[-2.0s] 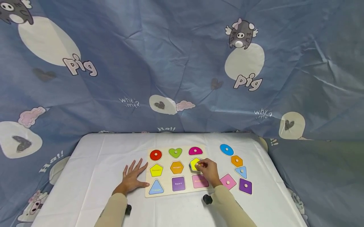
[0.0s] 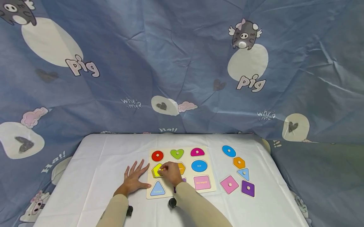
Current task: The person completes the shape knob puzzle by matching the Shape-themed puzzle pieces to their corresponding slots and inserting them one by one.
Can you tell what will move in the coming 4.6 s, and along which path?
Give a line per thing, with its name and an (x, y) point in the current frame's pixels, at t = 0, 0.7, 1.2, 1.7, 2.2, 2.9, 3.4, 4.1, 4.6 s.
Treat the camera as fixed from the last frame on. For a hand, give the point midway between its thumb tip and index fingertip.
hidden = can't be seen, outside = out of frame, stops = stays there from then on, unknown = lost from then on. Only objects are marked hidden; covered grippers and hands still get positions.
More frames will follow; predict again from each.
right hand: (156, 170) (153, 172) (153, 171) (154, 170) (174, 164) (203, 161) (221, 159) (237, 162) (236, 163)

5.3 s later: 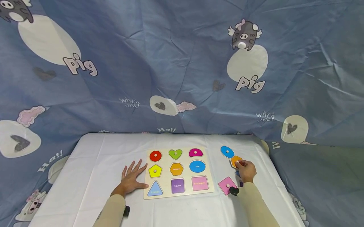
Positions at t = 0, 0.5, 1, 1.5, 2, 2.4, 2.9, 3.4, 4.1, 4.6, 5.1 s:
orange hexagon puzzle piece: (236, 162) (229, 163) (219, 162) (207, 162) (198, 163) (191, 164) (184, 166) (179, 168) (176, 168) stops
right hand: (234, 162) (227, 162) (216, 162) (204, 161) (194, 162) (187, 164) (179, 166) (174, 169) (171, 169) stops

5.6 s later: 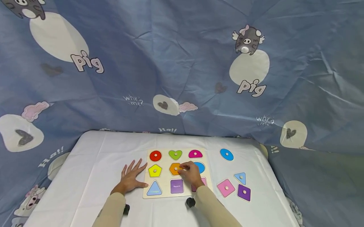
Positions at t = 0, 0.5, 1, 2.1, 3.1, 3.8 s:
blue oval puzzle piece: (227, 154) (227, 154) (227, 154) (225, 154) (223, 158) (215, 158)
right hand: (175, 168) (195, 160) (215, 155) (223, 154) (221, 157) (211, 159)

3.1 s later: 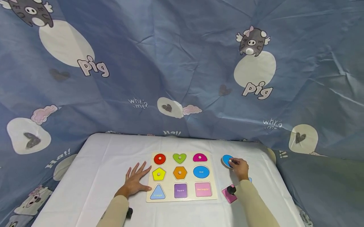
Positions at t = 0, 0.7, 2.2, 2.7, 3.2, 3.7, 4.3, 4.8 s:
blue oval puzzle piece: (229, 161) (219, 162) (201, 170) stops
right hand: (226, 161) (216, 162) (198, 170) (197, 171) (196, 171) (198, 171) (217, 169) (237, 176)

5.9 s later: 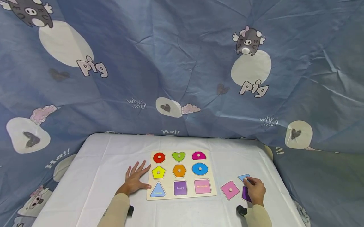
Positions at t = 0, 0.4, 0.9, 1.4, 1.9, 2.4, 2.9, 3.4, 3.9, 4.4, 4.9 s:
light blue triangle puzzle piece: (245, 178) (244, 178) (235, 176) (219, 179) (201, 179) (185, 183) (168, 188) (158, 190) stops
right hand: (243, 179) (242, 178) (232, 176) (215, 179) (198, 179) (181, 183) (164, 187) (154, 190) (152, 190) (152, 190) (161, 189)

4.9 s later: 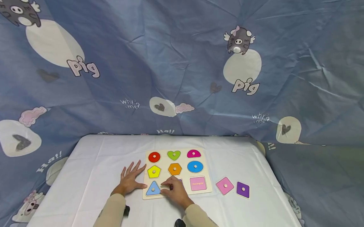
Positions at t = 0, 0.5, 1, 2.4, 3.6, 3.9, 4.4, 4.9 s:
purple square puzzle piece: (243, 190) (243, 190) (243, 190) (243, 189) (243, 188) (238, 188) (221, 186) (202, 184)
right hand: (157, 188) (184, 176) (218, 174) (242, 191) (241, 188) (235, 188) (217, 186) (199, 183)

